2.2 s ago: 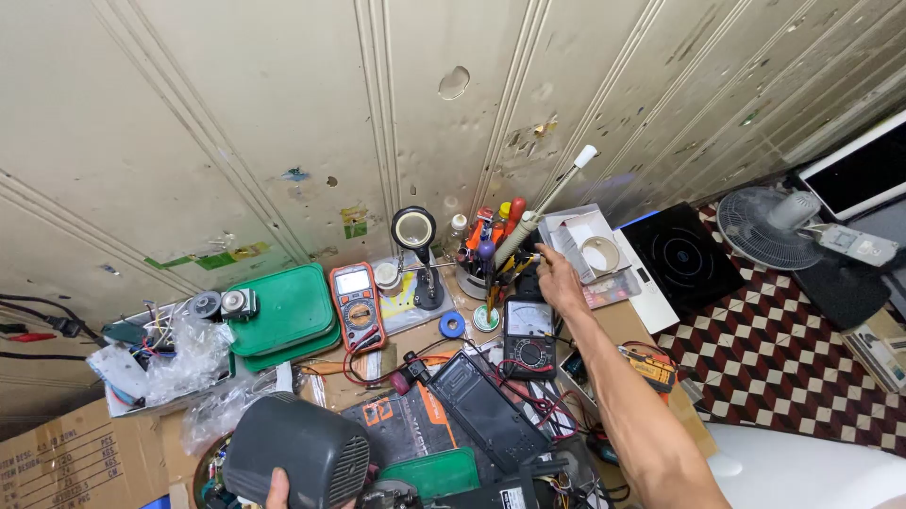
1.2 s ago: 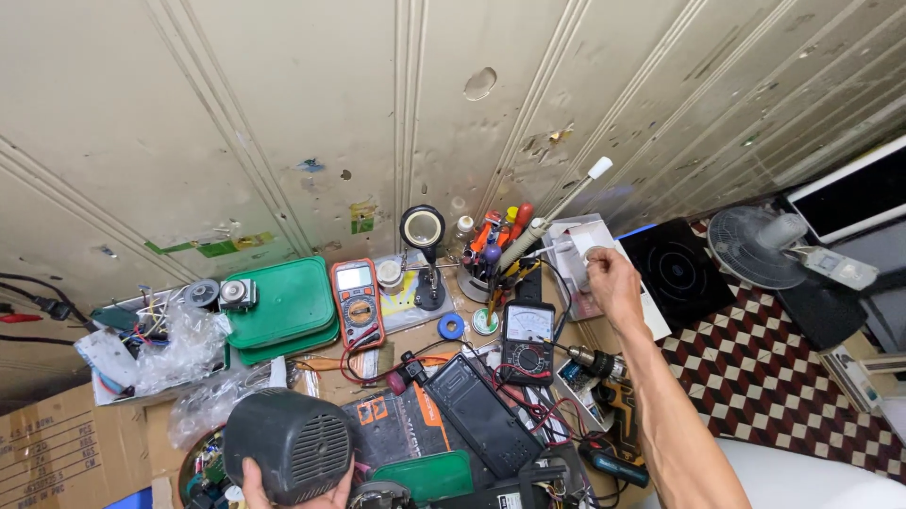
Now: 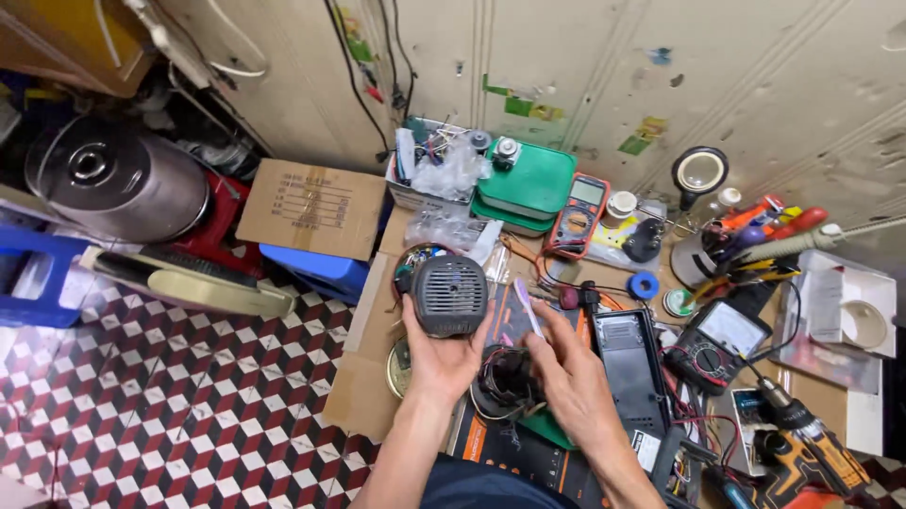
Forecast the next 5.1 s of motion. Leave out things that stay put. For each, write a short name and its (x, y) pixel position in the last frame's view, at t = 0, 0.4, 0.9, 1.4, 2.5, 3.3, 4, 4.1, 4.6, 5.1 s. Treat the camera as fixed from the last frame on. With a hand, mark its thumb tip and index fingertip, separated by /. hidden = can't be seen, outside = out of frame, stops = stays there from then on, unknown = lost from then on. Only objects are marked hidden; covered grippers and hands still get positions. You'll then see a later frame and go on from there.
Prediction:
dark gray vented motor cover: (449, 294) (420, 306) (409, 313) (409, 317) (363, 345) (419, 373) stops
purple and white toothbrush: (531, 312) (444, 325) (482, 338) (484, 341) (454, 318) (439, 407) (439, 420) (443, 402) (436, 394) (432, 366)
left hand: (404, 295)/(462, 285) (376, 311)/(435, 302) (365, 307)/(431, 307) (363, 308)/(429, 315) (320, 345)/(376, 340) (387, 341)/(408, 375) (408, 414)/(423, 342) stops
right hand: (532, 340)/(523, 309) (463, 337)/(461, 320) (500, 351)/(508, 357) (501, 358)/(512, 363) (464, 340)/(464, 345) (430, 433)/(449, 417) (430, 452)/(448, 425) (437, 432)/(451, 407) (433, 425)/(444, 400) (430, 401)/(439, 376)

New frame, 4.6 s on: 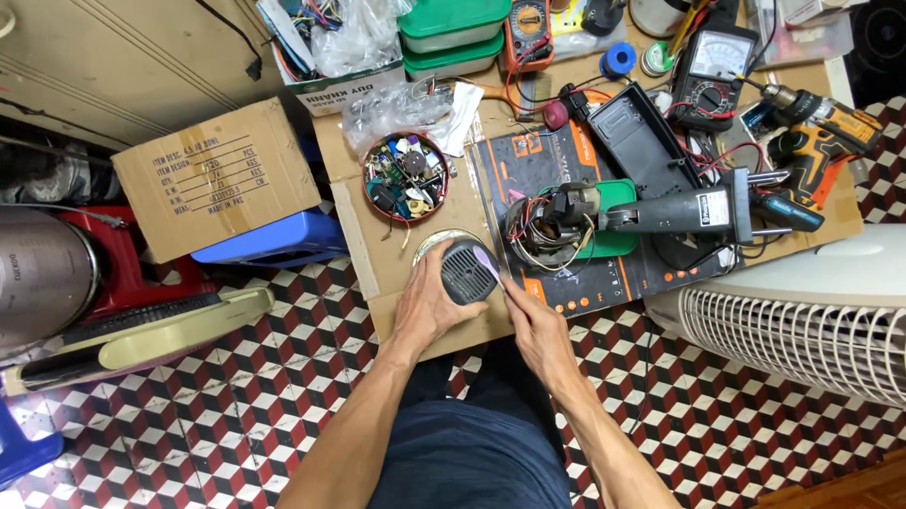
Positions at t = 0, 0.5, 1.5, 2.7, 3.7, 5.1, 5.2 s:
purple and white toothbrush: (497, 276) (469, 257) (487, 295) (475, 294) (482, 315) (491, 328) (502, 302)
right hand: (512, 303)/(508, 276) (489, 287)/(482, 261) (506, 326)/(495, 296) (491, 322)/(484, 298) (498, 345)/(492, 317) (501, 358)/(507, 332) (510, 332)/(515, 309)

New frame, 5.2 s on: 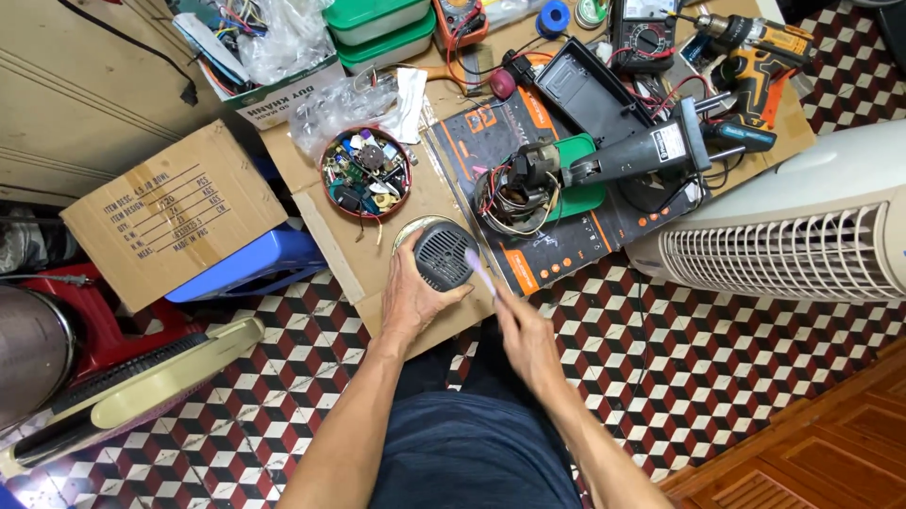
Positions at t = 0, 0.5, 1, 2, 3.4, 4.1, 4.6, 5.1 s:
dark gray vented motor cover: (444, 256) (443, 256) (437, 262) (442, 259) (451, 258) (429, 198) (381, 226) (394, 244)
purple and white toothbrush: (486, 280) (506, 296) (440, 248) (442, 304) (492, 236) (480, 154) (443, 205) (400, 235)
left hand: (469, 291)/(417, 230) (470, 290)/(414, 229) (454, 297)/(406, 241) (455, 301)/(406, 241) (444, 302)/(433, 225) (416, 235)/(369, 250) (351, 238)/(336, 241) (367, 238)/(365, 251)
right hand: (499, 308)/(500, 285) (515, 317)/(511, 293) (461, 270)/(452, 247) (480, 324)/(447, 295) (507, 265)/(500, 233) (461, 234)/(485, 141) (449, 254)/(442, 189) (451, 255)/(415, 237)

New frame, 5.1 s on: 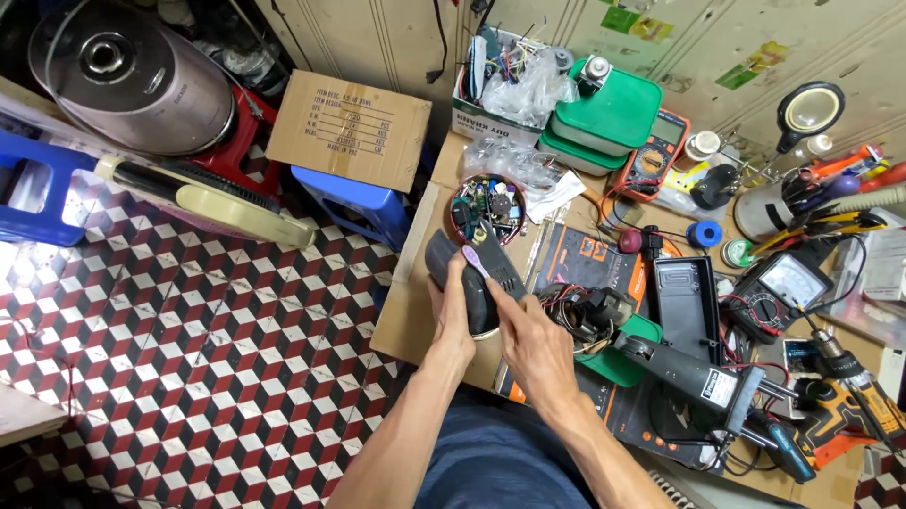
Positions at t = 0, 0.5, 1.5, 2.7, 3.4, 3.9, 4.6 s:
dark gray vented motor cover: (470, 277) (438, 266) (451, 273) (446, 263) (464, 272) (453, 277) (460, 282)
purple and white toothbrush: (486, 274) (475, 309) (483, 293) (501, 293) (496, 278) (523, 266) (477, 312)
left hand: (460, 256)/(446, 263) (415, 244)/(394, 255) (436, 253)/(404, 259) (433, 243)/(396, 257) (458, 257)/(421, 245) (429, 256)/(421, 252) (429, 253)/(458, 262)
right hand: (505, 320)/(494, 286) (493, 348)/(482, 315) (498, 327)/(489, 297) (513, 325)/(507, 293) (520, 308)/(509, 277) (541, 305)/(531, 274) (506, 344)/(500, 313)

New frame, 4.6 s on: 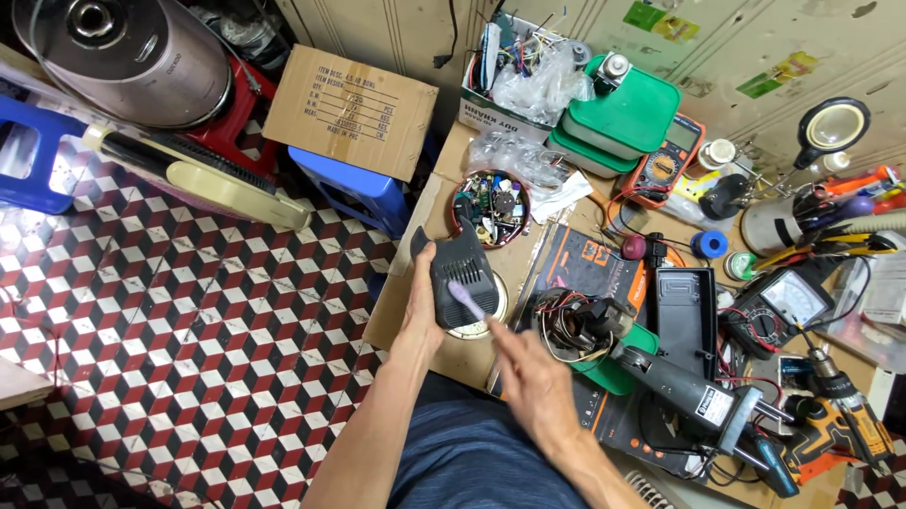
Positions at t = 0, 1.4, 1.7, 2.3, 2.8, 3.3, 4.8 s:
dark gray vented motor cover: (459, 277) (457, 286) (447, 288) (474, 273) (500, 270) (493, 310) (446, 312)
purple and white toothbrush: (474, 307) (539, 283) (595, 234) (584, 260) stops
left hand: (429, 246)/(457, 255) (482, 333)/(407, 263) (426, 295)/(420, 273) (423, 276)/(469, 267) (408, 256)/(460, 262) (418, 307)/(417, 302) (427, 266)/(449, 281)
right hand: (504, 347)/(499, 315) (552, 313)/(548, 294) (614, 255)/(615, 239) (562, 283)/(557, 265) (536, 306)/(527, 285) (486, 331)/(552, 301) (433, 345)/(476, 287)

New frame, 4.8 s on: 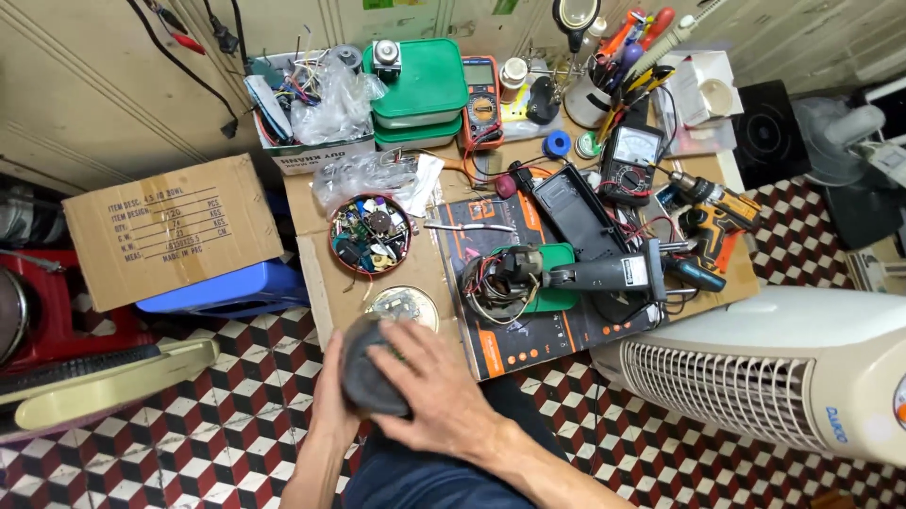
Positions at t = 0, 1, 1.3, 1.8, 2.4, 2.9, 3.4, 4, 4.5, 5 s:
dark gray vented motor cover: (375, 368) (582, 271) (569, 291) (595, 245) (597, 250) (522, 271) (492, 277) (492, 273) (492, 280) (496, 280)
left hand: (331, 337)/(362, 331) (485, 288)/(481, 284) (487, 295)/(480, 287) (487, 330)/(487, 316) (475, 280)/(470, 277) (468, 300)/(464, 285) (456, 308)/(459, 297) (460, 300)/(461, 288) (453, 301)/(458, 290) (451, 299)/(460, 289)
right hand: (381, 412)/(380, 339) (614, 302)/(619, 214) (598, 327)/(586, 259) (621, 260)/(630, 185) (629, 271)/(639, 187) (546, 293)/(525, 212) (521, 306)/(491, 236) (517, 299)/(484, 230) (521, 315)/(498, 224) (524, 317)/(501, 221)

